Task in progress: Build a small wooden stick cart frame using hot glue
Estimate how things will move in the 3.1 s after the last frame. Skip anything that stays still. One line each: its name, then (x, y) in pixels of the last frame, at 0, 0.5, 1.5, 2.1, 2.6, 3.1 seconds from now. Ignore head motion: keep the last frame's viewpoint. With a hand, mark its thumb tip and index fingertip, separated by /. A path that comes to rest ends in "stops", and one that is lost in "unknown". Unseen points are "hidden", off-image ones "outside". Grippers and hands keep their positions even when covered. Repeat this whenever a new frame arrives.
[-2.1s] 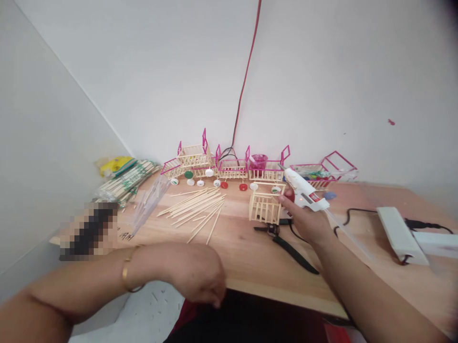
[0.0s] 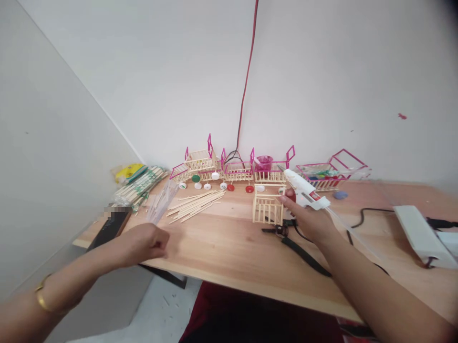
unpainted wooden stick cart frame: (269, 207) (270, 207) (252, 203) (250, 198) (254, 202) (251, 205)
white hot glue gun: (306, 191) (307, 192) (303, 191) (292, 202) (291, 201) (286, 204)
left hand: (165, 251)/(154, 257) (223, 226)/(211, 232) (244, 198)/(246, 200) (238, 194)/(240, 197) (239, 202)/(247, 194) (243, 207)/(245, 197)
right hand: (281, 197)/(285, 197) (283, 196)/(288, 198) (282, 195)/(286, 196) (270, 216)/(273, 196) (270, 213)/(273, 200) (266, 214)/(268, 204)

